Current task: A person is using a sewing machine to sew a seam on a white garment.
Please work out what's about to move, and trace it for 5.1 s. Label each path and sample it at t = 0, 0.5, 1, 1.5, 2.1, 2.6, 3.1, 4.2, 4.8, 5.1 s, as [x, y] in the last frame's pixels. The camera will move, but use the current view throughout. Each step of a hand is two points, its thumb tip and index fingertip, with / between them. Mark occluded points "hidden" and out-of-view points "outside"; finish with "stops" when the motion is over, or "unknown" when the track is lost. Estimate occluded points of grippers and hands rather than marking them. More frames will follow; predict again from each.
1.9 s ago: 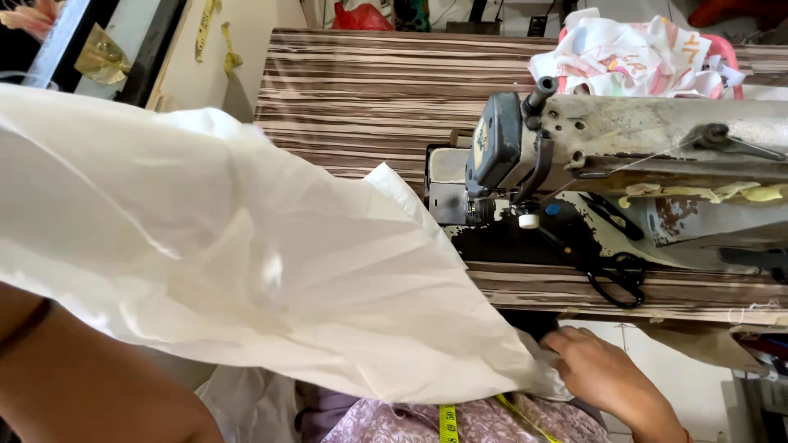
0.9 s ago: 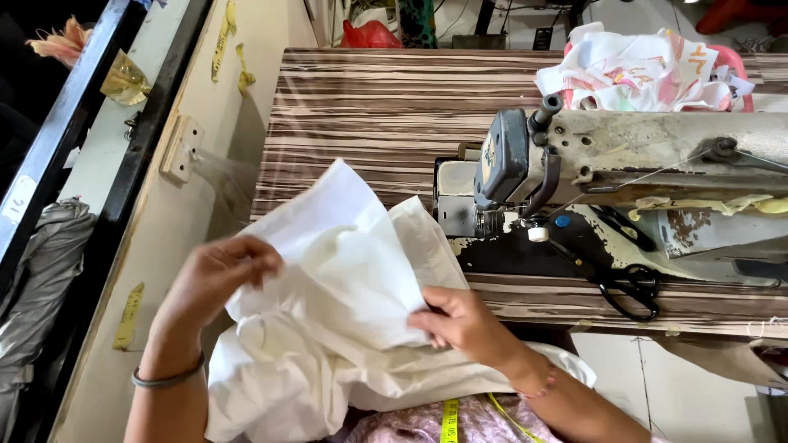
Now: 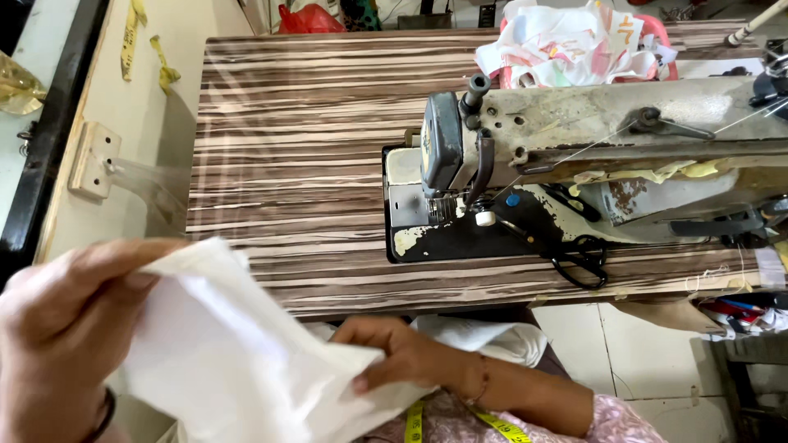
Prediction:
white garment: [246, 357] [347, 314] [338, 316] [341, 323] [341, 330] [349, 327] [346, 339] [338, 320] [337, 311] [340, 308]
left hand: [165, 265]/[183, 246] [319, 229]/[320, 206] [403, 288]/[399, 242] [398, 287]/[403, 264] [395, 289]/[401, 277] [368, 294]/[374, 280] [335, 299]/[337, 291] [414, 269]/[425, 233] [418, 280]/[427, 232] [423, 278]/[434, 229]
right hand: [360, 395]/[334, 360] [435, 327]/[459, 336] [440, 280]/[441, 283] [451, 283]/[454, 281] [447, 280]/[444, 263] [474, 270]/[471, 267] [485, 264]/[486, 264] [430, 263]/[449, 233] [451, 297]/[442, 259] [453, 285]/[440, 265]

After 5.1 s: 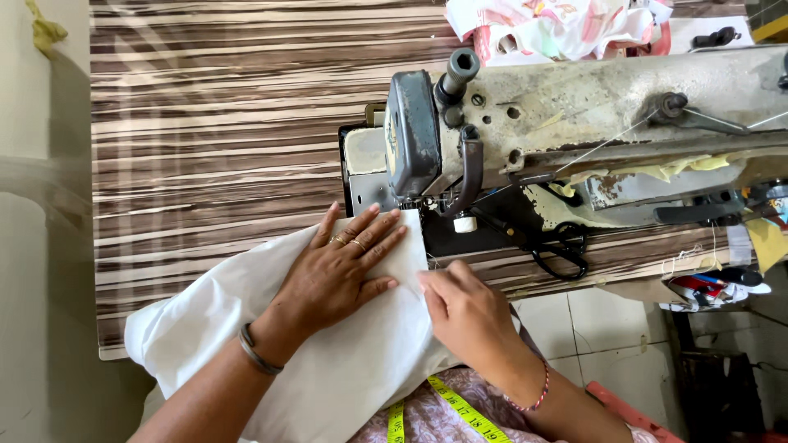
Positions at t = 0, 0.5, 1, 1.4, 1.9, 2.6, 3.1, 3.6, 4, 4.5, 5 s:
yellow measuring tape: [468, 412] [468, 412] [468, 412] [468, 412] [468, 412] [468, 412] [468, 412] [468, 412] [468, 412] [522, 367] [452, 377]
left hand: [396, 283]/[406, 227] [400, 281]/[408, 227] [402, 281]/[410, 228] [403, 271]/[410, 219] [403, 264]/[408, 214] [401, 262]/[405, 214] [419, 262]/[420, 211] [445, 315]/[424, 267] [408, 306]/[417, 257] [438, 343]/[445, 319] [384, 329]/[379, 333]
right hand: [429, 286]/[414, 265] [413, 193]/[422, 181] [421, 202]/[420, 185] [439, 213]/[440, 215] [438, 203]/[443, 200] [427, 209]/[430, 188] [429, 202]/[427, 217] [447, 208]/[453, 230] [470, 309]/[468, 297] [470, 333]/[468, 340] [511, 305]/[495, 261]

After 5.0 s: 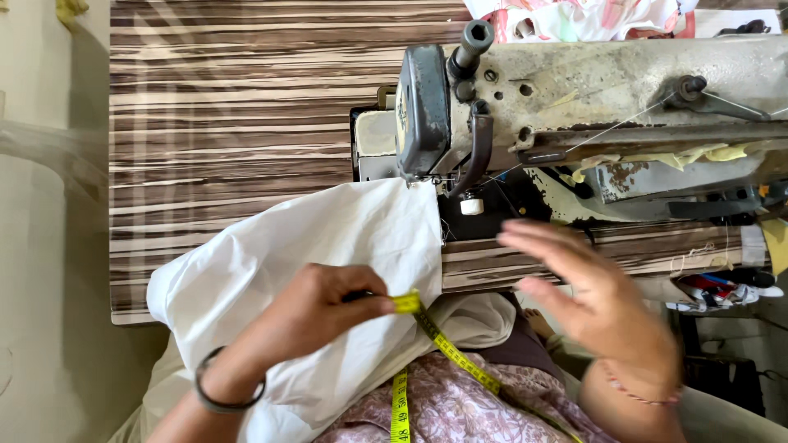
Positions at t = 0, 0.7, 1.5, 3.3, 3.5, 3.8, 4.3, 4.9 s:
yellow measuring tape: [456, 354] [498, 286] [491, 283] [493, 260] [493, 260] [490, 261] [483, 286] [475, 290]
left hand: [390, 305]/[385, 309] [419, 254]/[410, 210] [424, 255]/[414, 203] [423, 252]/[413, 201] [421, 252]/[413, 202] [420, 248]/[413, 202] [428, 253]/[418, 202] [425, 255]/[419, 204]
right hand: [518, 287]/[505, 244] [480, 202]/[479, 196] [480, 199]/[488, 208] unknown

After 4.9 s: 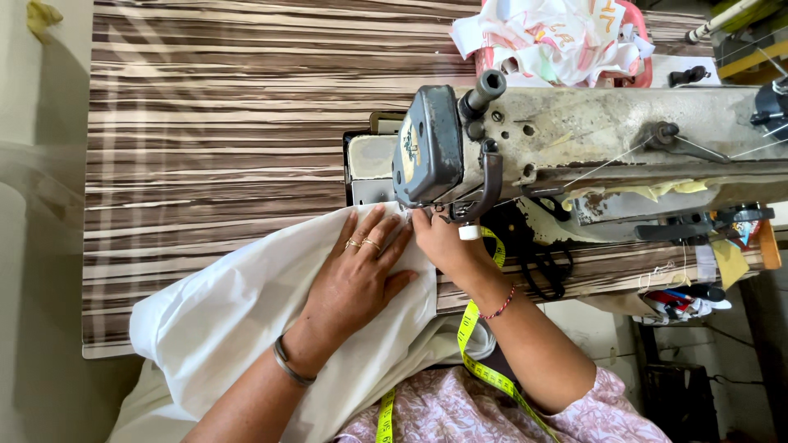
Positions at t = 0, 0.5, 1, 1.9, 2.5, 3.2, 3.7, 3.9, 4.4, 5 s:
white garment: [298, 322] [297, 324] [297, 320] [295, 315] [295, 317] [297, 314] [301, 318] [303, 319] [322, 317] [304, 319]
yellow measuring tape: [472, 314] [475, 316] [467, 294] [477, 271] [478, 274] [485, 278] [528, 283] stops
left hand: [417, 277]/[411, 227] [418, 276]/[411, 228] [417, 275]/[410, 226] [413, 270]/[409, 226] [412, 274]/[411, 229] [412, 267]/[410, 221] [390, 295]/[399, 261] [311, 269]/[264, 230] [308, 265]/[286, 233] [417, 302]/[417, 266]
right hand: [411, 215]/[425, 201] [421, 218]/[422, 214] [493, 210]/[490, 199] [627, 251]/[670, 229] [631, 260]/[666, 229] [541, 251]/[550, 235] [442, 270]/[456, 267] [429, 288]/[445, 291] [436, 291]/[440, 266] [432, 294]/[425, 276]

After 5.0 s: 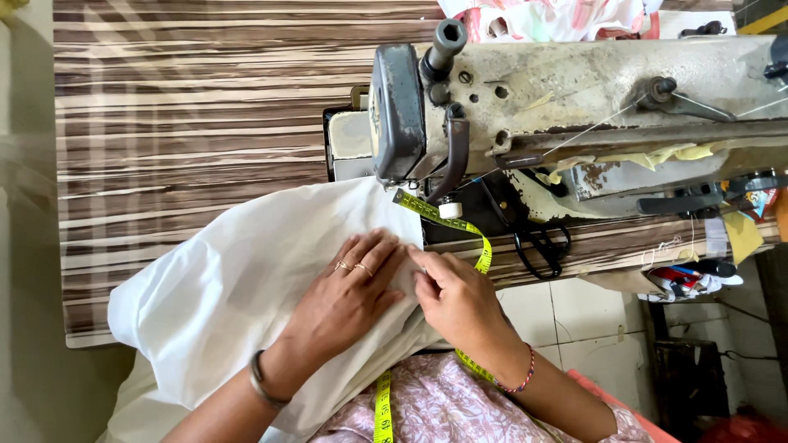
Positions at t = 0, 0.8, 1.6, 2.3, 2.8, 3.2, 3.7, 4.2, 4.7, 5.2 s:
white garment: [283, 305] [283, 306] [282, 304] [282, 305] [283, 307] [284, 306] [280, 302] [280, 286] [277, 274] [279, 270]
yellow measuring tape: [484, 261] [456, 303] [457, 301] [454, 300] [453, 300] [454, 300] [412, 328] stops
left hand: [399, 286]/[399, 249] [412, 299]/[406, 248] [410, 297]/[405, 248] [412, 296]/[402, 250] [401, 291]/[386, 245] [399, 284]/[387, 243] [393, 285]/[388, 240] [388, 254]/[384, 210] [382, 233]/[380, 195] [381, 227]/[384, 195]
right hand: [417, 276]/[408, 258] [467, 236]/[429, 231] [478, 234]/[434, 228] [460, 234]/[423, 232] [460, 234]/[423, 232] [463, 234]/[425, 234] [417, 250]/[398, 237] [419, 215]/[398, 211] [403, 181]/[407, 169] [406, 179]/[414, 171]

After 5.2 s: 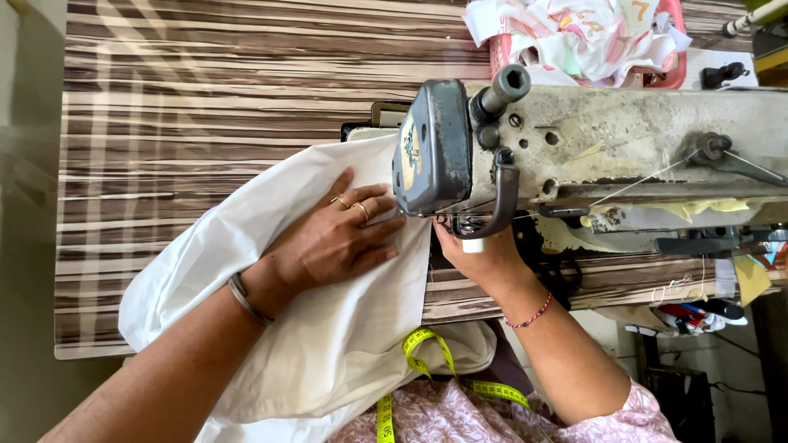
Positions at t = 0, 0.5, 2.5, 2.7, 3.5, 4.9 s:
white garment: [289, 293] [286, 293] [214, 290] [248, 363] [247, 371] [273, 373]
black scissors: [542, 265] [542, 265] [542, 265] [542, 265] [497, 272] [547, 266]
left hand: [397, 253]/[402, 220] [392, 255]/[400, 223] [304, 250]/[307, 206] [347, 329]/[348, 280] [346, 368]/[358, 317] [302, 287]/[285, 248]
right hand: [426, 207]/[436, 198] [642, 260]/[663, 240] unknown

